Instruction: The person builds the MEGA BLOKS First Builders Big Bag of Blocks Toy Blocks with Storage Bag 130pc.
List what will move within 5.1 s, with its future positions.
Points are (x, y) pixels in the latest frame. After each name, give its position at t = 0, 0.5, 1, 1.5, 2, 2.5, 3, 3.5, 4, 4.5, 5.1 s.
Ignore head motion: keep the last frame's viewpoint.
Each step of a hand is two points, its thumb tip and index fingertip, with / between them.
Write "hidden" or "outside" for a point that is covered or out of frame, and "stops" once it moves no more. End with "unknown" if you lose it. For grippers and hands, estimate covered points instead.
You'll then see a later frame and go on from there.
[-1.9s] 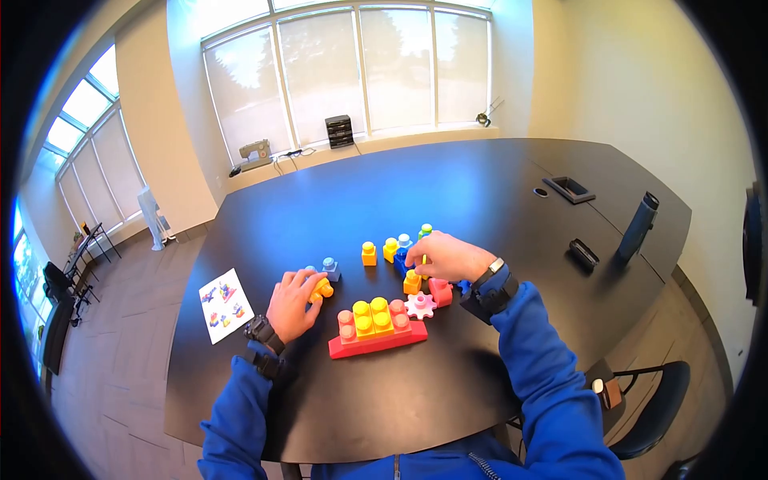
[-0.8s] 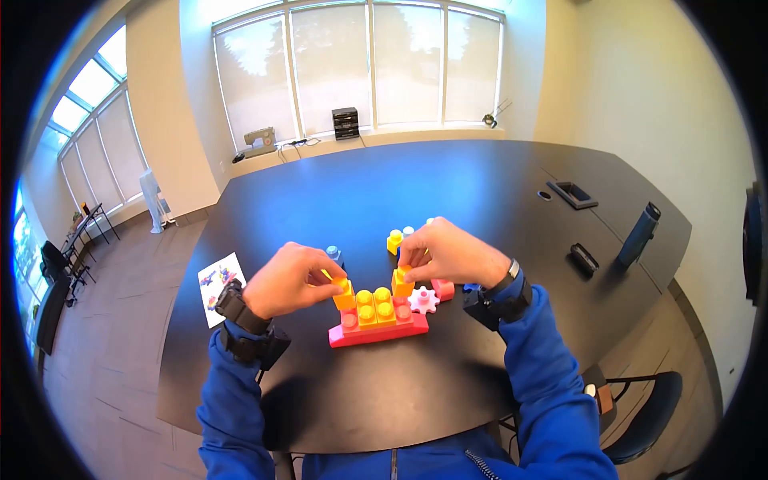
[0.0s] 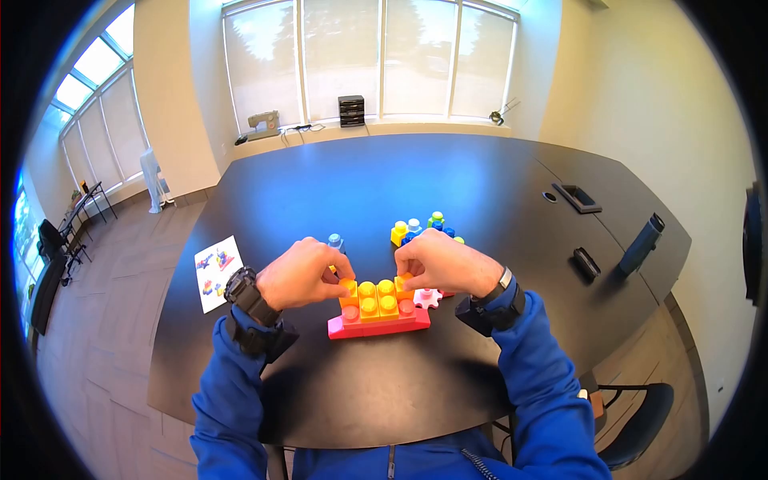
orange two-stud block: hidden (320, 268) (355, 254) (378, 284) (377, 287) (376, 277) stops
yellow single-stud block: hidden hidden hidden hidden hidden (435, 253) (431, 254) (434, 248) (372, 242) (348, 254) (348, 266)
left hand: (346, 289)/(345, 275) (322, 282)/(311, 252) (346, 249)/(343, 244) (370, 275)/(371, 270) (368, 284)/(370, 280) (358, 310)/(354, 253) (361, 318)/(356, 273) (379, 301)/(367, 242) (373, 257)/(375, 227) (347, 264)/(346, 244) (346, 277)/(340, 262)
right hand: (406, 281)/(407, 271) (404, 278)/(406, 261) (384, 258)/(377, 233) (390, 276)/(389, 269) (389, 283)/(389, 276) (438, 221)/(434, 215) (436, 248)/(434, 239) (438, 239)/(437, 230) (388, 244)/(379, 225) (403, 226)/(391, 212) (397, 225)/(391, 217)

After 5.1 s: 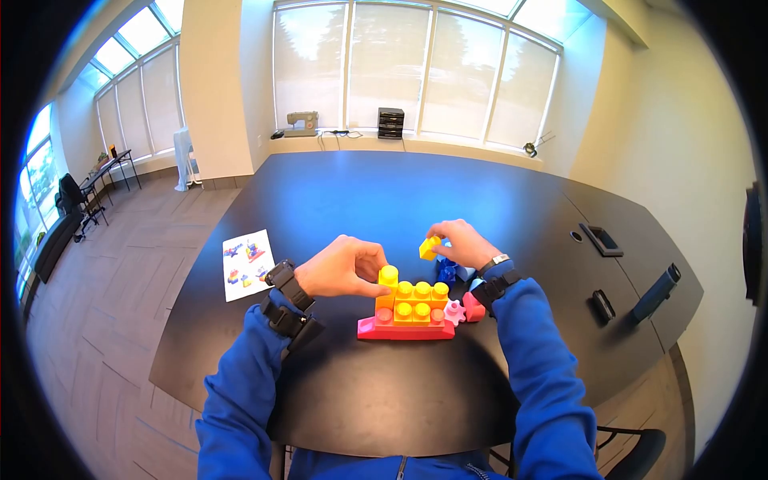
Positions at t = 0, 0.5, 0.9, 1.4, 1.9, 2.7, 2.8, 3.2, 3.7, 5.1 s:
yellow single-stud block: (430, 248) (451, 251) (445, 283) stops
dark blue single-stud block: (446, 275) (446, 275) (446, 275) (446, 275) (446, 275) (446, 275) (446, 275) (446, 275) hidden (404, 276)
dark blue single-stud block: (443, 265) (443, 265) (443, 265) (443, 265) (443, 265) (443, 265) (443, 265) (443, 265) (429, 280) (434, 262)
right hand: (434, 245)/(430, 237) (459, 245)/(455, 231) (452, 279)/(442, 264) (451, 276)/(441, 256) (458, 282)/(451, 258) (487, 234)/(485, 226) (487, 247)/(483, 235) (468, 251)/(457, 237) (438, 282)/(432, 272) (438, 256)/(435, 238)

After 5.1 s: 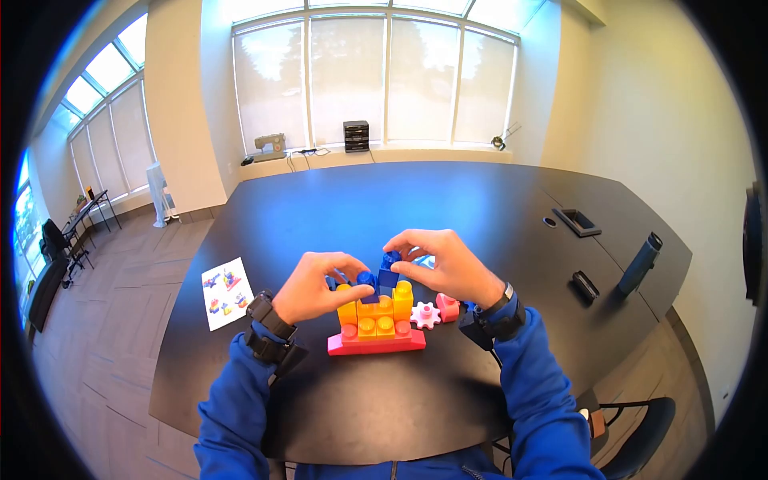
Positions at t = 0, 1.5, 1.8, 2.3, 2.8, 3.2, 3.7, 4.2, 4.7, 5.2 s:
dark blue single-stud block: (389, 270) (382, 298) stops
green single-stud block: (458, 269) (458, 269) (458, 269) (458, 269) (458, 269) (462, 269) (383, 251) (352, 271) (346, 275) (343, 285)
green single-stud block: (439, 247) (439, 247) (439, 247) (439, 247) (439, 247) (439, 247) (439, 247) (439, 247) (437, 248) (405, 260)
left hand: (369, 283)/(366, 268) (367, 302)/(362, 284) (368, 304)/(361, 283) (372, 310)/(361, 285) (340, 255)/(345, 242) (335, 252)/(335, 240) (352, 260)/(354, 231) (350, 274)/(355, 252) (345, 281)/(344, 261) (342, 294)/(335, 273)
right hand: (393, 264)/(389, 246) (388, 297)/(383, 282) (390, 300)/(382, 282) (393, 303)/(379, 279) (459, 231)/(454, 215) (461, 268)/(462, 250) (394, 242)/(393, 228) (424, 223)/(421, 214) (436, 240)/(436, 236) (412, 248)/(410, 236)

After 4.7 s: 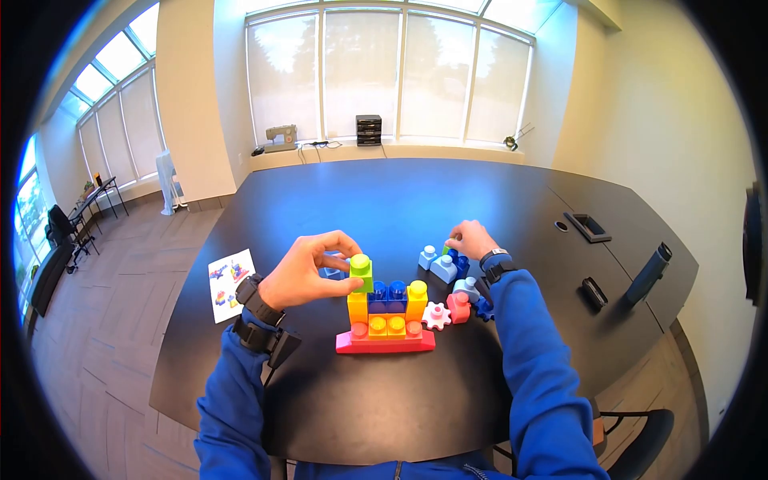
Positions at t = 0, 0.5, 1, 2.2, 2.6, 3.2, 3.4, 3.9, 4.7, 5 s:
green single-stud block: (450, 247) (422, 261) (419, 285) stops
dark blue two-stud block: (460, 264) (460, 264) hidden (468, 240) (421, 251) (397, 257) (395, 259) (389, 279) (387, 286) (387, 286)
left hand: (358, 280)/(358, 259) (354, 292)/(348, 270) (354, 294)/(348, 272) (350, 259)/(353, 233) (383, 277)/(386, 221) (375, 268)/(379, 230) (377, 270)/(378, 236) (377, 287)/(370, 264) (377, 301)/(369, 267) (379, 304)/(370, 268)
right hand: (449, 240)/(449, 235) (429, 248)/(426, 236) (421, 279)/(417, 264) (470, 239)/(473, 228) (429, 257)/(431, 241) (401, 269)/(402, 243) (402, 269)/(402, 239) (391, 283)/(386, 249) (388, 297)/(388, 269) (392, 301)/(390, 271)

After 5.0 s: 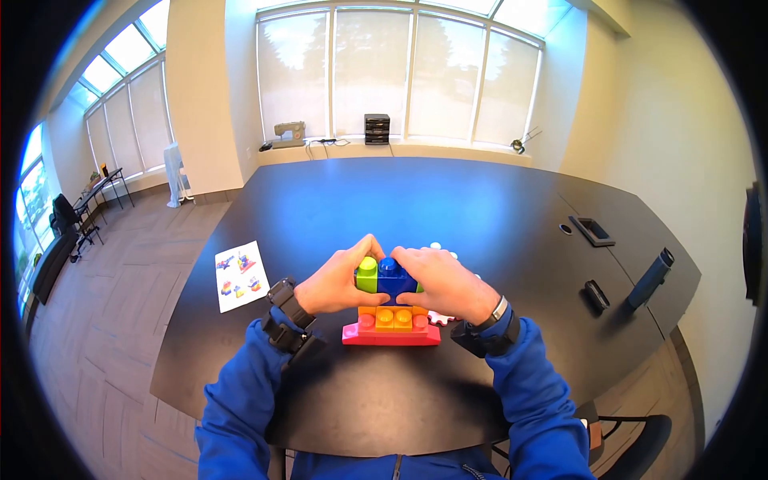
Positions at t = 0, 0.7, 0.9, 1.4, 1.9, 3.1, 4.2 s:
medium blue two-stud block: (350, 260) (350, 260) (350, 255) (350, 245) (411, 242) (404, 255) (400, 257)
left hand: (387, 296)/(379, 260) (349, 259)/(346, 225) (355, 272)/(369, 246) (348, 252)/(349, 234) (388, 258)/(397, 219) (402, 279)/(392, 237) (400, 280)/(395, 235)
right hand: (399, 294)/(398, 264) (440, 227)/(442, 208) (438, 232)/(439, 214) (437, 231)/(437, 216) (406, 259)/(406, 223) (408, 263)/(416, 235) (417, 255)/(425, 216)

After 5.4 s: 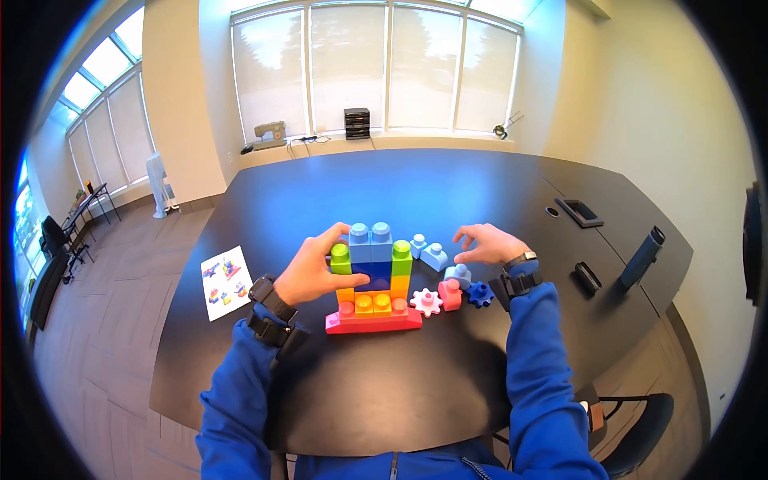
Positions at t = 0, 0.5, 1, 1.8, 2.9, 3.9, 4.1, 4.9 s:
light blue rounded block: (434, 257) (434, 257) (427, 255) (404, 198) (368, 225) stops
light blue single-stud block: (418, 246) (418, 246) (418, 246) (418, 246) hidden (425, 255) (430, 254) (419, 210)
right hand: (456, 257)/(458, 238) (464, 273)/(462, 260) (421, 257)/(410, 230) (415, 202)/(412, 172) (377, 228)/(370, 201) (433, 245)/(425, 237) (434, 247)/(425, 239) (422, 201)/(418, 190)

